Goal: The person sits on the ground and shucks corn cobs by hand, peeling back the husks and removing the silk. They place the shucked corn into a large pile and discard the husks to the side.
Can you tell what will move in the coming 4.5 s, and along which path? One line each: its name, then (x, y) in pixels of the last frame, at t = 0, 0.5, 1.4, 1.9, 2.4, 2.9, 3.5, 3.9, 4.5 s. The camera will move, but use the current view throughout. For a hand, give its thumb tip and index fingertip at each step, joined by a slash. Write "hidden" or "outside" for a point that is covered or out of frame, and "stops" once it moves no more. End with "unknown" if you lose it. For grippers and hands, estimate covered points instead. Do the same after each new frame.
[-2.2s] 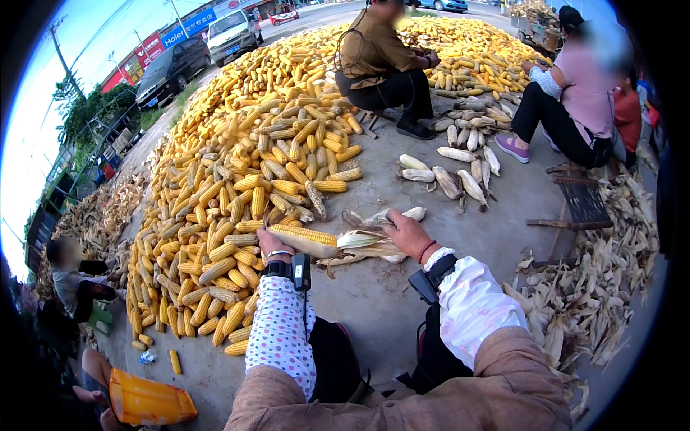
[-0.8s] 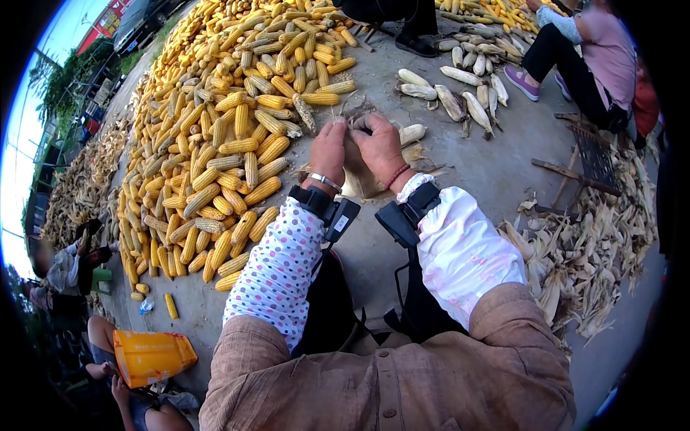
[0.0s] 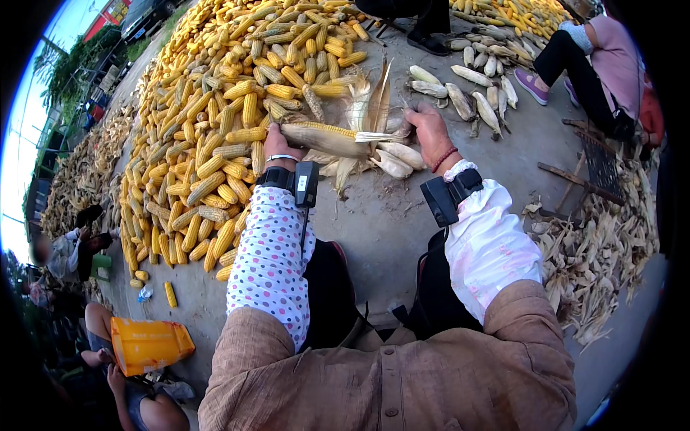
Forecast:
yellow corn cob: (323, 139) (325, 141) (367, 154) (347, 133) (328, 128) (323, 145) (341, 129) (355, 136) (360, 142)
bunch of pale corn husks: (369, 124) (365, 132) (376, 171) (376, 147) (371, 126) (347, 154) (402, 147) (405, 150) (387, 172)
left hand: (274, 120)/(290, 120) (277, 119)/(288, 118) (351, 116)/(357, 116) (299, 113)/(309, 112) (273, 122)/(290, 119) (284, 117)/(291, 119) (318, 109)/(324, 109) (335, 111)/(342, 114) (347, 122)/(333, 117)
right hand: (405, 110)/(405, 114) (418, 105)/(422, 105) (364, 125)/(368, 124) (390, 107)/(387, 106) (448, 99)/(447, 101) (367, 127)/(371, 108) (358, 143)/(358, 126) (364, 143)/(367, 132) (372, 119)/(378, 117)

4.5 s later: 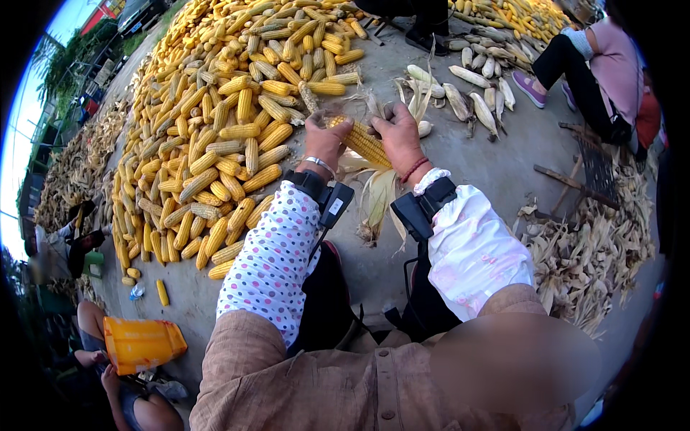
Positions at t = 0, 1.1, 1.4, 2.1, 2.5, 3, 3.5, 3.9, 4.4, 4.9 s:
yellow corn cob: (359, 141) (330, 128) (337, 127) (355, 121) (341, 116) (333, 116) (341, 111) (335, 104) (327, 121) (333, 129)
bunch of pale corn husks: (386, 172) (368, 143) (366, 155) (386, 177) (381, 176) (373, 181) (376, 175) (370, 174) (374, 188) (381, 190)
left hand: (347, 120)/(332, 115) (307, 110)/(298, 113) (331, 109)/(318, 108) (339, 96)/(335, 94) (331, 97)/(342, 104) (333, 99)/(342, 105) (348, 96)/(347, 99) (327, 91)/(345, 91) (304, 101)/(332, 101) (309, 105)/(343, 112)
right hand: (373, 118)/(379, 116) (420, 108)/(430, 100) (353, 144)/(349, 129) (375, 162)/(377, 134) (366, 150)/(377, 136) (359, 155)/(361, 122) (369, 152)/(370, 134) (364, 140)/(371, 129) (364, 147)/(369, 139) (371, 158)/(367, 151)

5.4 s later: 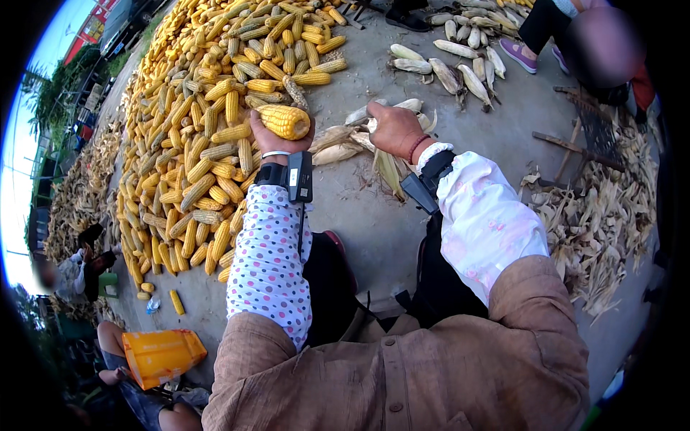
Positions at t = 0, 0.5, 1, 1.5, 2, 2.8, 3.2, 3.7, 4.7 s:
yellow corn cob: (282, 121) (320, 116) (310, 119) (291, 128) (288, 128) (317, 122) (345, 114) (345, 139) (378, 107)
bunch of pale corn husks: (385, 156) (362, 170) (425, 118) (536, 172) (558, 297) hidden hidden hidden hidden
left hand: (251, 111)/(285, 101) (295, 91)/(336, 102) (289, 92)/(325, 100) (274, 102)/(298, 103) (269, 106)/(293, 105) (303, 99)/(325, 103) (337, 102)/(359, 102) (290, 98)/(306, 93) (322, 109)/(329, 106)
right hand: (376, 126)/(373, 119) (346, 137)/(345, 119) (434, 86)/(435, 79) (555, 148)/(555, 144) (535, 299)/(553, 291) (539, 189)/(539, 180) (357, 150)/(370, 112) (374, 151)/(363, 144) (418, 110)/(393, 124)

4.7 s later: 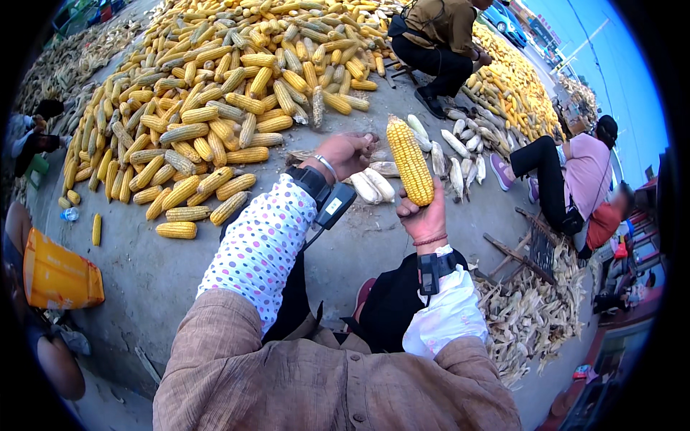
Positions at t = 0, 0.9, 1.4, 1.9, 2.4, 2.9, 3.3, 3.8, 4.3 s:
yellow corn cob: (410, 161) (399, 191) (345, 40) hidden hidden hidden hidden hidden hidden
left hand: (371, 137)/(376, 137) (389, 227)/(381, 223) (384, 182)/(379, 185) (380, 152)/(391, 157) (369, 151)/(372, 156) (355, 138)/(364, 144) (337, 139)/(346, 147) (351, 151)/(356, 159) (351, 152)/(357, 160)
right hand: (436, 178)/(413, 178) (413, 186)/(411, 197) (415, 95)/(413, 91) (406, 156)/(405, 152) (532, 238)/(530, 238) (445, 294)/(446, 292) (392, 294)/(390, 293) (383, 295)/(382, 293) (430, 283)/(425, 285)

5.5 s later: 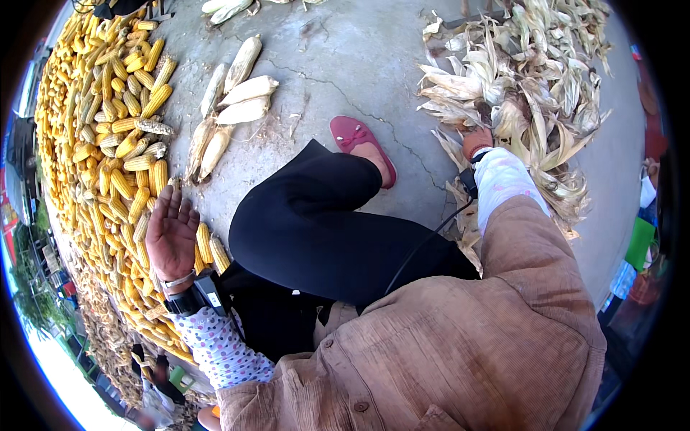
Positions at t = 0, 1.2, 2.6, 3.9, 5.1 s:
left hand: (155, 208)/(169, 188) (148, 216)/(163, 191) (146, 218)/(162, 194) (118, 290)/(121, 266) (126, 302)/(129, 265)
right hand: (468, 143)/(470, 143) (399, 133)/(383, 119) (390, 120)/(390, 119) (135, 115)/(140, 113) (272, 128)/(276, 124)

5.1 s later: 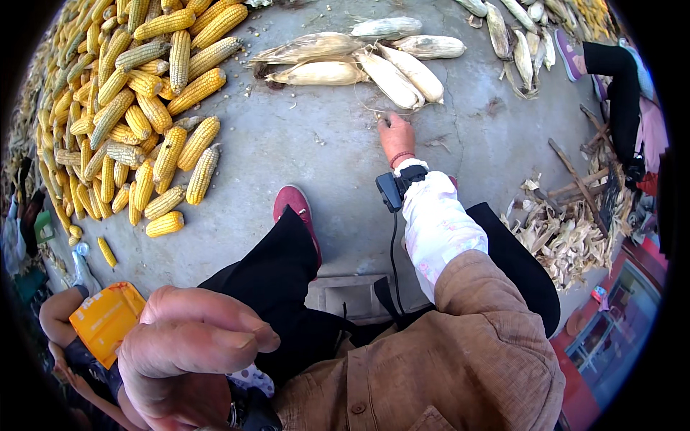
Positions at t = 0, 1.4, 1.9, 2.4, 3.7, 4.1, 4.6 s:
long tan unhusked corn ear: (310, 47) (295, 46) (289, 48) (290, 47) (280, 86) stops
tan unhusked corn ear: (318, 73) (294, 68) (285, 59) (284, 56) (231, 93) stops
white unhusked corn ear: (388, 80) (388, 80) (388, 80) (378, 63) (283, 21) stops
left hand: outside/(231, 338) (156, 356)/(169, 247) (112, 263)/(157, 203) (121, 299)/(163, 219) (132, 301)/(149, 236) (115, 293)/(148, 221) (132, 258)/(152, 203)
right hand: (382, 121)/(386, 120) (325, 75)/(310, 42) (323, 69)/(305, 39) (333, 72)/(313, 41) (334, 81)/(332, 79) (338, 66)/(327, 56) (260, 118)/(254, 113)

